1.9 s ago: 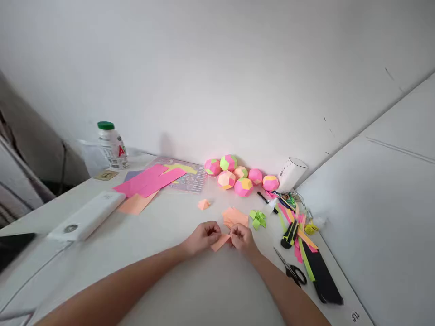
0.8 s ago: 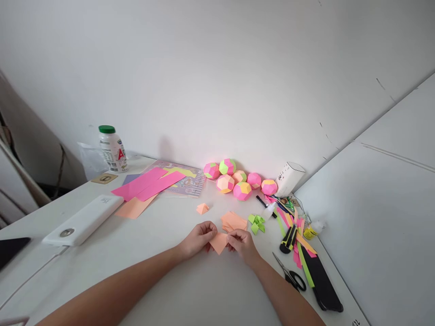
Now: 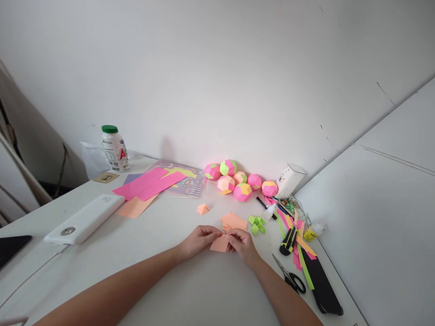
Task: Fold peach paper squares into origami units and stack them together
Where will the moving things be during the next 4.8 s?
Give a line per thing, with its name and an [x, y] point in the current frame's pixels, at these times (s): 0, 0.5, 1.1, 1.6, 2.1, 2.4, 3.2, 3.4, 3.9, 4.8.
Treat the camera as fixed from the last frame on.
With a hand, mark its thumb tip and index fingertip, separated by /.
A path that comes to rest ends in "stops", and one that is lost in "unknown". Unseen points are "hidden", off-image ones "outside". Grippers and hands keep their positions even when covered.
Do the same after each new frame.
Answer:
peach origami paper square: [220, 243] [220, 244] [223, 245] [224, 234] stops
left hand: [221, 232]/[225, 238] [221, 235]/[223, 231] [223, 240]/[226, 235] [223, 237]/[218, 235] [222, 231]/[219, 243] [222, 230]/[218, 242] [225, 240]/[223, 245] [225, 239]/[222, 245] stops
right hand: [228, 236]/[225, 235] [226, 238]/[224, 237] [226, 236]/[228, 243] [230, 232]/[231, 239] [231, 239]/[225, 242] [226, 241]/[223, 243] [226, 240]/[226, 242] stops

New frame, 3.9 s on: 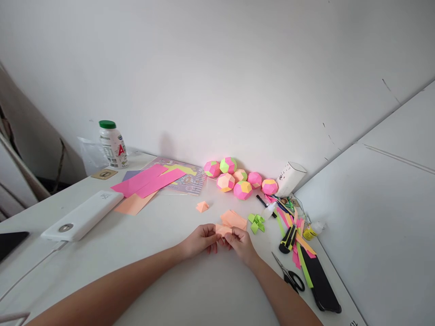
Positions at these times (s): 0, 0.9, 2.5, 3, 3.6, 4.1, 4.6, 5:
left hand: [224, 234]/[222, 238] [225, 235]/[222, 241] [223, 241]/[220, 244] [220, 244]/[220, 245] [222, 245]/[222, 248] [220, 242]/[215, 241] [220, 239]/[215, 239] [222, 232]/[214, 232]

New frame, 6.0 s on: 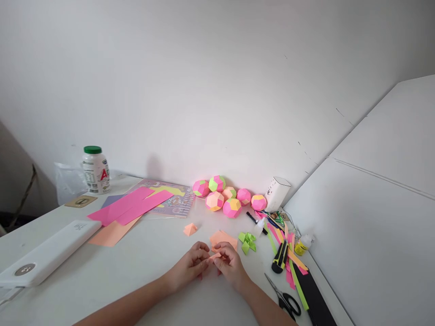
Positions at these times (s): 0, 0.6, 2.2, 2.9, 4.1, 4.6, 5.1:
peach origami paper square: [213, 258] [211, 267] [212, 263] [212, 263] [211, 265] [212, 267] [212, 268]
left hand: [213, 259]/[209, 267] [211, 262]/[203, 266] [214, 259]/[216, 269] [214, 259]/[208, 277] [213, 260]/[212, 265] [212, 260]/[211, 262] [212, 258]/[207, 263]
right hand: [214, 260]/[216, 260] [212, 262]/[221, 269] [215, 259]/[217, 256] [214, 259]/[216, 261] [215, 258]/[212, 261] stops

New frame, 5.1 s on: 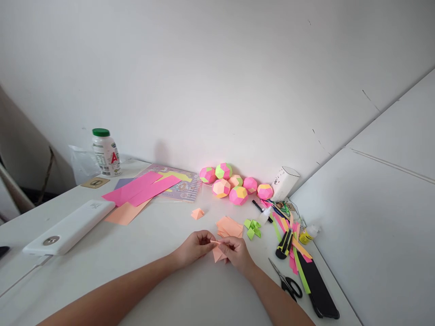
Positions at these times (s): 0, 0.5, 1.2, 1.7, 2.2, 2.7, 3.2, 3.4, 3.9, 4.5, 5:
left hand: [219, 242]/[214, 246] [217, 241]/[211, 246] [218, 243]/[213, 248] [213, 238]/[209, 242] [219, 246]/[211, 252] [216, 239]/[209, 244] [217, 235]/[216, 236] [216, 234]/[215, 235] [215, 235]/[216, 233] [216, 239]/[214, 235] [218, 245]/[222, 237]
right hand: [220, 244]/[216, 244] [219, 245]/[216, 245] [218, 246]/[214, 246] [220, 244]/[217, 246] [219, 247]/[220, 250] [226, 239]/[227, 239] [222, 242]/[224, 242] [222, 242]/[225, 242] [221, 243]/[222, 244] [218, 248]/[219, 234] [218, 247]/[222, 250]

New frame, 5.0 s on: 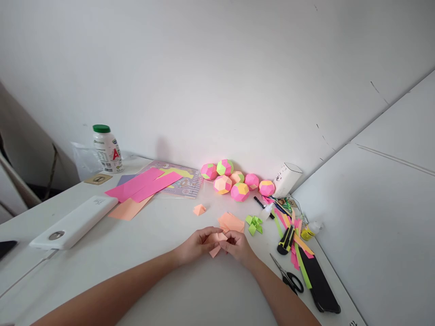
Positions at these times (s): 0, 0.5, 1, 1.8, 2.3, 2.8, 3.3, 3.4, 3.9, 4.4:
left hand: [220, 241]/[224, 233] [219, 241]/[226, 231] [219, 244]/[224, 239] [220, 242]/[217, 253] [219, 243]/[214, 254] [219, 244]/[212, 253] [219, 245]/[212, 252] [219, 244]/[212, 252] [221, 242]/[218, 244] [221, 242]/[221, 243]

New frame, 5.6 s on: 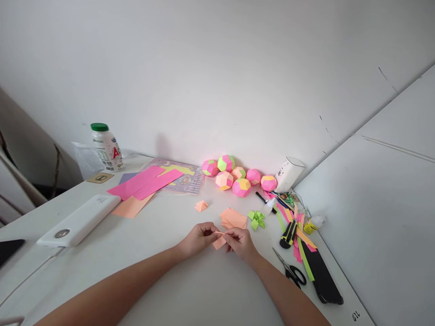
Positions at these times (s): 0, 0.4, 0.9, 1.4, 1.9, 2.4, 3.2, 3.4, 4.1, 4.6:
left hand: [223, 233]/[218, 239] [220, 234]/[215, 239] [218, 236]/[215, 238] [217, 237]/[215, 240] [213, 233]/[212, 235] [219, 239]/[217, 242] [218, 236]/[214, 238] [219, 238]/[216, 240] [218, 225]/[216, 232] [221, 235]/[223, 231]
right hand: [225, 235]/[223, 239] [224, 236]/[222, 240] [224, 237]/[221, 241] [223, 238]/[221, 242] [224, 236]/[224, 240] [222, 240]/[220, 242] [230, 232]/[231, 233] [224, 236]/[225, 240] [228, 231]/[228, 234] [226, 235]/[225, 229]

